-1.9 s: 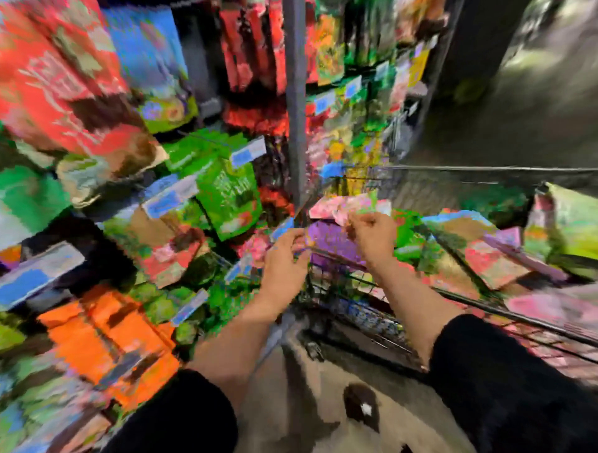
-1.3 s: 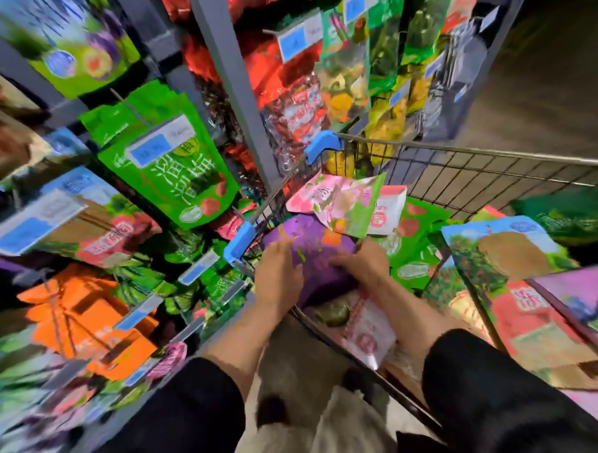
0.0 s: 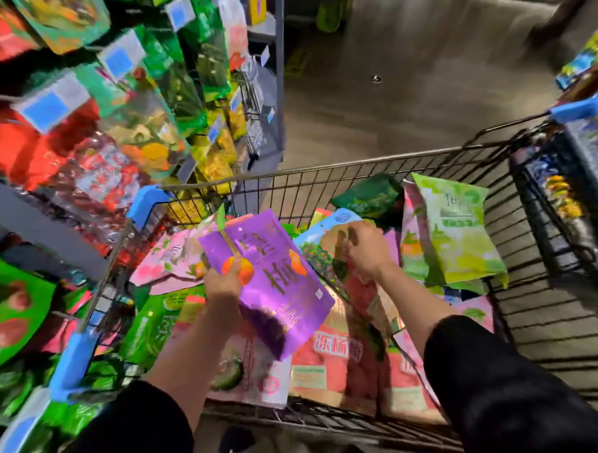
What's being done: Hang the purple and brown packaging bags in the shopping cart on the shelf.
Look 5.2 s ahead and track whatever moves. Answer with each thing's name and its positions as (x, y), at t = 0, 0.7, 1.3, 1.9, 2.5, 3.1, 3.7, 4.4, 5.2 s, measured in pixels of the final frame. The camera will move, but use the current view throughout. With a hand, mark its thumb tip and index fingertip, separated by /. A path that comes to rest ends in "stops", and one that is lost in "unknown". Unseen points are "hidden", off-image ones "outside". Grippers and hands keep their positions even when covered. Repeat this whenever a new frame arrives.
purple dried plum pouch with gold lettering: (268, 280) (274, 288) (81, 349) outside outside outside outside outside outside
brown and blue bayberry pouch: (344, 263) (353, 274) (238, 213) outside outside outside outside outside outside
left hand: (240, 250)/(235, 264) (236, 267)/(235, 268) outside unknown
right hand: (344, 237)/(349, 237) (335, 240)/(340, 233) (248, 156)/(255, 160) outside outside outside outside outside outside

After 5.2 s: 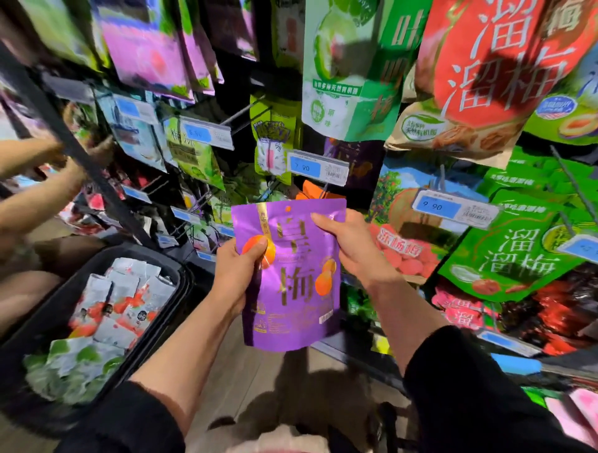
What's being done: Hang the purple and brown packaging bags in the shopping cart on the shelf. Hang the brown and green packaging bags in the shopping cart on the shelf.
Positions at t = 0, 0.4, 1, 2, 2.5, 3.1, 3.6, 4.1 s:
purple dried plum pouch with gold lettering: (291, 273) (327, 235) (324, 220) (335, 203) stops
left hand: (266, 242)/(269, 246) (293, 201)/(292, 157) (282, 199)/(290, 157) outside outside outside outside outside
right hand: (312, 220)/(310, 209) (334, 203)/(335, 200) (339, 184)/(341, 187) outside outside outside unknown

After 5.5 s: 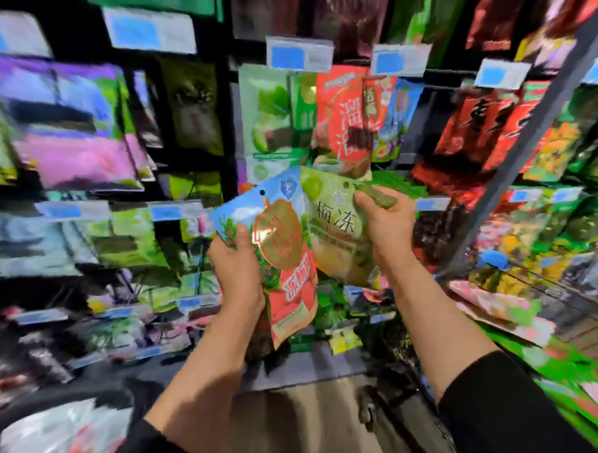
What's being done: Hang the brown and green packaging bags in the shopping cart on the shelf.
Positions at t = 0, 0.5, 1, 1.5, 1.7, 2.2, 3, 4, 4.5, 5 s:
brown and blue bayberry pouch: (276, 254) (22, 316) outside outside outside outside outside (349, 272) (349, 244) (348, 242)
light green plum jelly bag: (338, 227) (64, 237) outside outside outside outside outside hidden hidden hidden
left hand: (239, 224)/(236, 222) outside outside outside outside outside outside (330, 234)/(324, 215) (343, 227)/(347, 201) (342, 229)/(348, 203)
right hand: (355, 195)/(362, 205) (73, 192)/(77, 194) outside outside outside outside outside (373, 242)/(372, 247) (373, 223)/(368, 219) (367, 225)/(360, 216)

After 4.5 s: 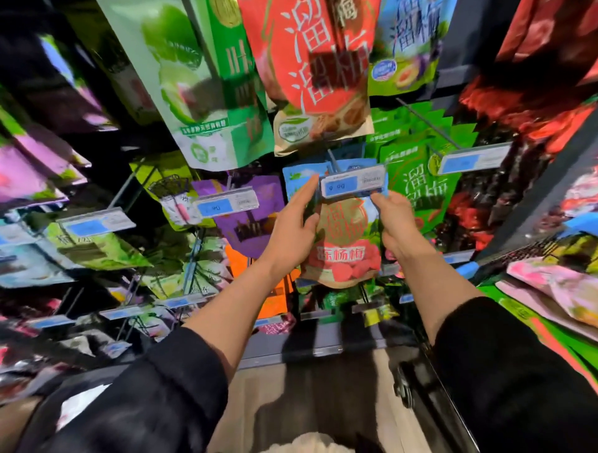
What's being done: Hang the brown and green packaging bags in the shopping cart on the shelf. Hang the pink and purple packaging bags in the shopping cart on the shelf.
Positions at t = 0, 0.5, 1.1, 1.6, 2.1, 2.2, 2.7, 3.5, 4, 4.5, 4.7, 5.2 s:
brown and blue bayberry pouch: (341, 229) (342, 224) (340, 213) stops
purple and blue plum jelly bag: hidden hidden hidden outside outside outside outside outside outside outside outside (473, 241)
left hand: (312, 218)/(316, 178) (312, 220)/(318, 179) (325, 226)/(322, 181) (561, 345)/(572, 313) outside outside outside outside outside outside outside (308, 230)/(310, 255)
right hand: (371, 197)/(364, 192) (366, 199)/(354, 188) (390, 186)/(386, 189) outside outside outside outside outside outside outside outside (517, 213)/(519, 229)

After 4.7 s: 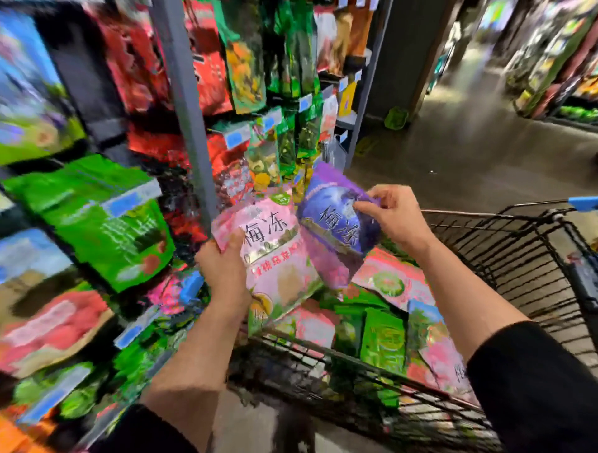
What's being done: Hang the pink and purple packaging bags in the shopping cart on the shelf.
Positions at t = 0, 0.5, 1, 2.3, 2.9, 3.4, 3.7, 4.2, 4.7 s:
pink peach plum jelly bag: (269, 257) outside hidden hidden hidden hidden hidden hidden hidden
purple and blue plum jelly bag: (336, 226) (121, 266) hidden hidden hidden hidden hidden hidden hidden
left hand: (241, 226)/(239, 233) outside unknown
right hand: (353, 207)/(360, 214) (121, 237)/(125, 247) unknown

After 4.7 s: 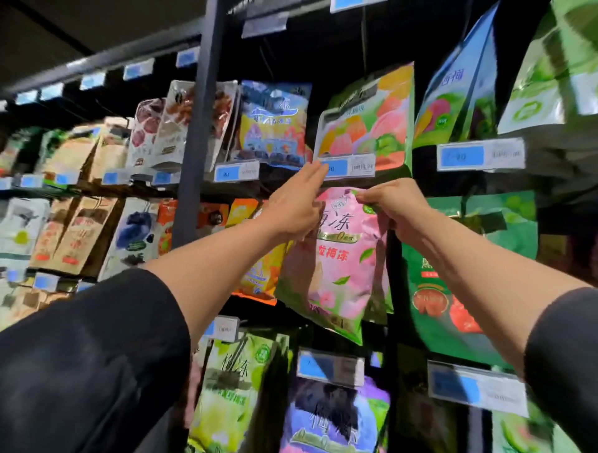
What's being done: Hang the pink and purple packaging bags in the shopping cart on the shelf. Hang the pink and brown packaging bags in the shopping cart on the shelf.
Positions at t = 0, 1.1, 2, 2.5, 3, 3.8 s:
pink peach plum jelly bag: (332, 260) (336, 258) (349, 250) (413, 303) hidden hidden
left hand: (318, 197)/(323, 159) (333, 214)/(328, 171) (349, 262)/(332, 204) outside unknown
right hand: (353, 201)/(357, 203) (350, 198)/(353, 194) (367, 282)/(375, 230) outside unknown

